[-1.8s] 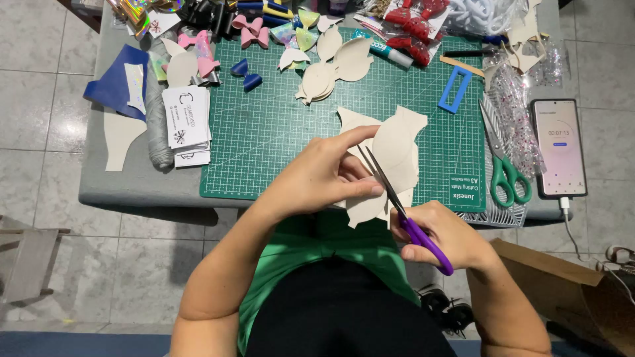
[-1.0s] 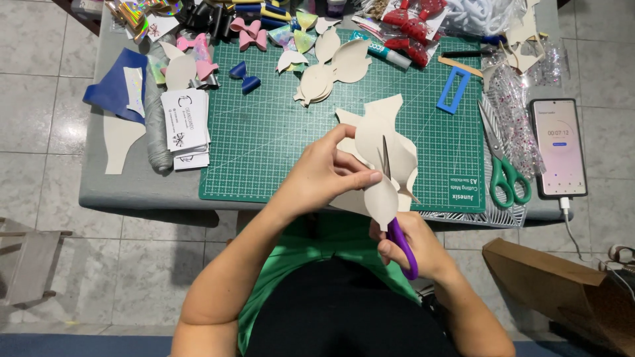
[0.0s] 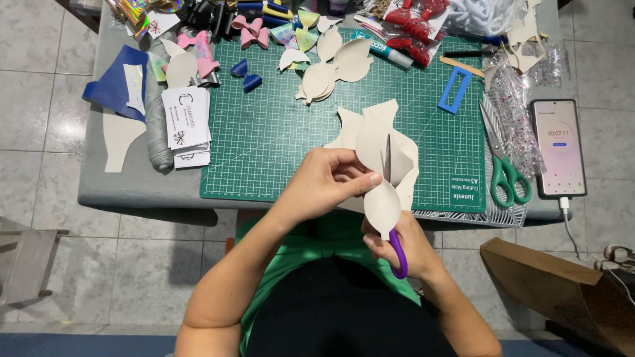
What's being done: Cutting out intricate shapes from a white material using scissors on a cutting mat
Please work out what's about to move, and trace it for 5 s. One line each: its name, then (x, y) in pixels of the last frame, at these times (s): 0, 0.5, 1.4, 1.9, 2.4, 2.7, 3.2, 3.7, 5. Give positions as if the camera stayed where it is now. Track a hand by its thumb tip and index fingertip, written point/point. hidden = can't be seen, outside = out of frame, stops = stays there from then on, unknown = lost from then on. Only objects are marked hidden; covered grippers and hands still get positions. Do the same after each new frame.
cream bow cutout with yellow back: (379, 177) (381, 177) (392, 181) (391, 181) (390, 184) (388, 185) (382, 185) (379, 191) (374, 202)
left hand: (376, 179)/(376, 172) (377, 180)/(375, 173) (386, 174)/(384, 176) (384, 173)/(381, 176) (390, 175)/(383, 181) (388, 171)/(381, 179) (382, 167)/(376, 173) (381, 177)/(374, 183) (380, 179)/(376, 185)
right hand: (359, 239)/(374, 255) (360, 237)/(377, 253) (360, 235)/(361, 233) (361, 234)/(365, 235) (359, 235)/(362, 229) (364, 232)/(368, 230) (362, 233)/(373, 238) (365, 239)/(376, 242) (371, 245)/(384, 243)

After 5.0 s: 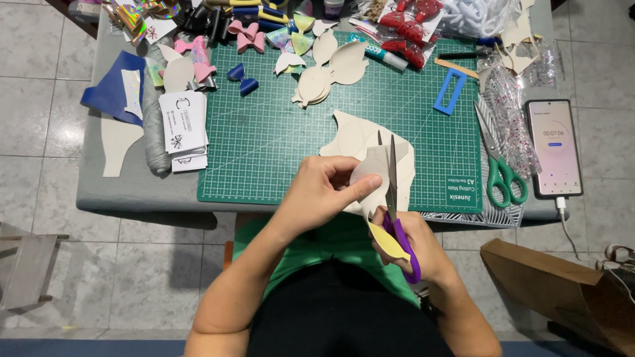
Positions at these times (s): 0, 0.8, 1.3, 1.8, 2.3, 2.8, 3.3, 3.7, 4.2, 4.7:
purple-handled scissors: (393, 211) (395, 211) (396, 216) (396, 213) (398, 215) (397, 208) (397, 207) (393, 207) (401, 209) (445, 161)
cream bow cutout with yellow back: (370, 203) (366, 206) (364, 209) (365, 212) (365, 213) (377, 212) (377, 214) (368, 205) (337, 192) (319, 163)
small cream offcut: hidden hidden hidden hidden hidden hidden hidden hidden (397, 188) (406, 112)
left hand: (376, 181)/(372, 186) (377, 176)/(380, 181) (377, 176)/(380, 179) (380, 183)/(383, 186) (381, 185)/(384, 186) (387, 177)/(389, 180) (387, 181)/(389, 184) (381, 171)/(382, 170) (371, 176)/(370, 177) (350, 153)/(351, 148)
right hand: (368, 247)/(381, 245) (372, 247)/(378, 243) (374, 248)/(391, 250) (379, 246)/(382, 239) (380, 244)/(395, 243) (368, 245)/(378, 251) (364, 243)/(377, 255) (369, 240)/(381, 237) (384, 243)/(404, 240) (402, 178)/(425, 177)

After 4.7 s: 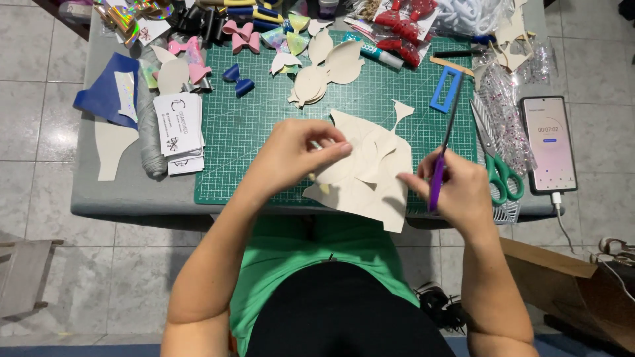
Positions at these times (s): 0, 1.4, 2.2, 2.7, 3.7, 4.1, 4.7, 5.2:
purple-handled scissors: (440, 159) (499, 34) (382, 254) (376, 305) (364, 280) (364, 281) (366, 281) (369, 281)
cream bow cutout with yellow back: (316, 164) (300, 110) stops
large cream sheet with traced outlines: (363, 171) (363, 171) (337, 224) (348, 232) (350, 238) (351, 237) (351, 246) (347, 245)
curved cream offcut: (375, 161) (479, 52) (448, 83) hidden hidden hidden hidden hidden
small cream offcut: (401, 111) (480, 59) hidden hidden hidden hidden hidden hidden
left hand: (346, 153)/(347, 148) (313, 219)/(298, 179) (319, 240)/(320, 236) (341, 251)/(339, 246) (352, 254)/(350, 255) (354, 254)/(350, 256) (359, 243)/(334, 259) (361, 252)/(331, 278)
right hand: (398, 177)/(421, 176) (498, 39)/(507, 33) (349, 276)/(359, 278) (366, 343)/(374, 329) (346, 314)/(357, 307) (347, 313)/(359, 312) (349, 312)/(358, 312) (358, 312)/(349, 307)

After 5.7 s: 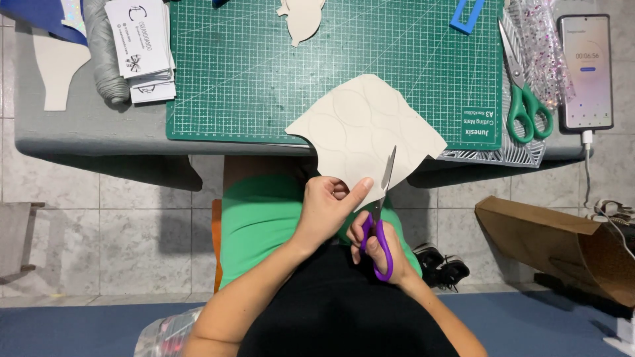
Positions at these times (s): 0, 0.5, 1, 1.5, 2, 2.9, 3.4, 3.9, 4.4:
purple-handled scissors: (378, 210) (378, 210) (377, 209) (378, 209) (376, 215) (372, 214) (368, 219) (367, 216) (364, 222)
large cream sheet with traced outlines: (365, 138) (369, 140) (366, 137) (371, 145) (372, 149) (370, 157) (367, 163) (369, 167) (364, 154)
left hand: (370, 180)/(339, 211) (372, 180)/(335, 209) (370, 177)/(331, 207) (368, 186)/(329, 209) (360, 190)/(323, 210) (354, 186)/(319, 214) (352, 187)/(317, 209) (348, 189)/(314, 213) (349, 182)/(320, 203)
right hand: (370, 238)/(355, 240) (369, 234)/(356, 235) (367, 236)/(363, 242) (370, 238)/(362, 241) (364, 240)/(368, 248) (365, 240)/(368, 248) (360, 245)/(366, 253) (363, 243)/(360, 249) (364, 252)/(356, 256)

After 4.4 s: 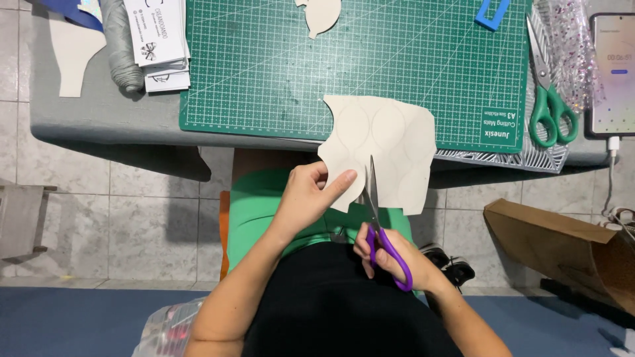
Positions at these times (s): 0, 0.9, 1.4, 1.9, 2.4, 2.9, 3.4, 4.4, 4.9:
purple-handled scissors: (375, 221) (376, 214) (378, 216) (377, 212) stops
large cream sheet with traced outlines: (379, 152) (384, 164) (385, 164) (383, 165) (384, 164) (384, 163) (387, 166) stops
left hand: (362, 179)/(331, 199) (362, 189)/(326, 205) (358, 190)/(326, 205) (357, 185)/(327, 205) (356, 187)/(327, 203) (354, 187)/(330, 203) (358, 178)/(352, 187) (362, 183)/(357, 197) (367, 184)/(352, 200)
right hand: (375, 252)/(365, 254) (368, 241)/(367, 248) (366, 247)/(376, 252) (373, 248)/(373, 247) (378, 249)/(390, 244) (377, 248)/(390, 243) (376, 243)/(380, 247) (368, 235)/(367, 249) (369, 233)/(370, 246)

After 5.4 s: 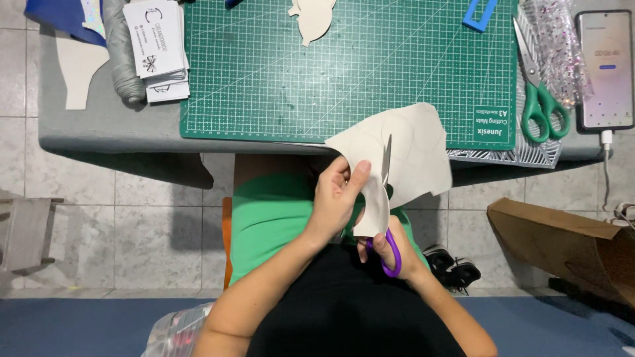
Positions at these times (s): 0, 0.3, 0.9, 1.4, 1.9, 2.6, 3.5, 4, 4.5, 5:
purple-handled scissors: (381, 206) (380, 208) (378, 207) (377, 207) (379, 203) (380, 203) (387, 189) (387, 176) (390, 172) (393, 169)
large cream sheet with traced outlines: (393, 160) (395, 160) (394, 160) (392, 158) (391, 161) (389, 160) (388, 148) (389, 142) (389, 140) (389, 132)
left hand: (368, 163)/(370, 165) (360, 170)/(363, 174) (362, 177)/(364, 179) (356, 176)/(359, 182) (360, 178)/(357, 190) (375, 159)/(352, 192) (372, 145)/(326, 181) (376, 141)/(323, 169) (376, 140)/(323, 162) (380, 130)/(338, 153)
right hand: (373, 232)/(362, 258) (379, 230)/(353, 242) (378, 232)/(357, 235) (372, 225)/(359, 237) (377, 222)/(363, 241) (358, 234)/(348, 233) (374, 214)/(368, 241) (380, 208)/(372, 229) (382, 204)/(374, 218) (385, 204)/(384, 216)

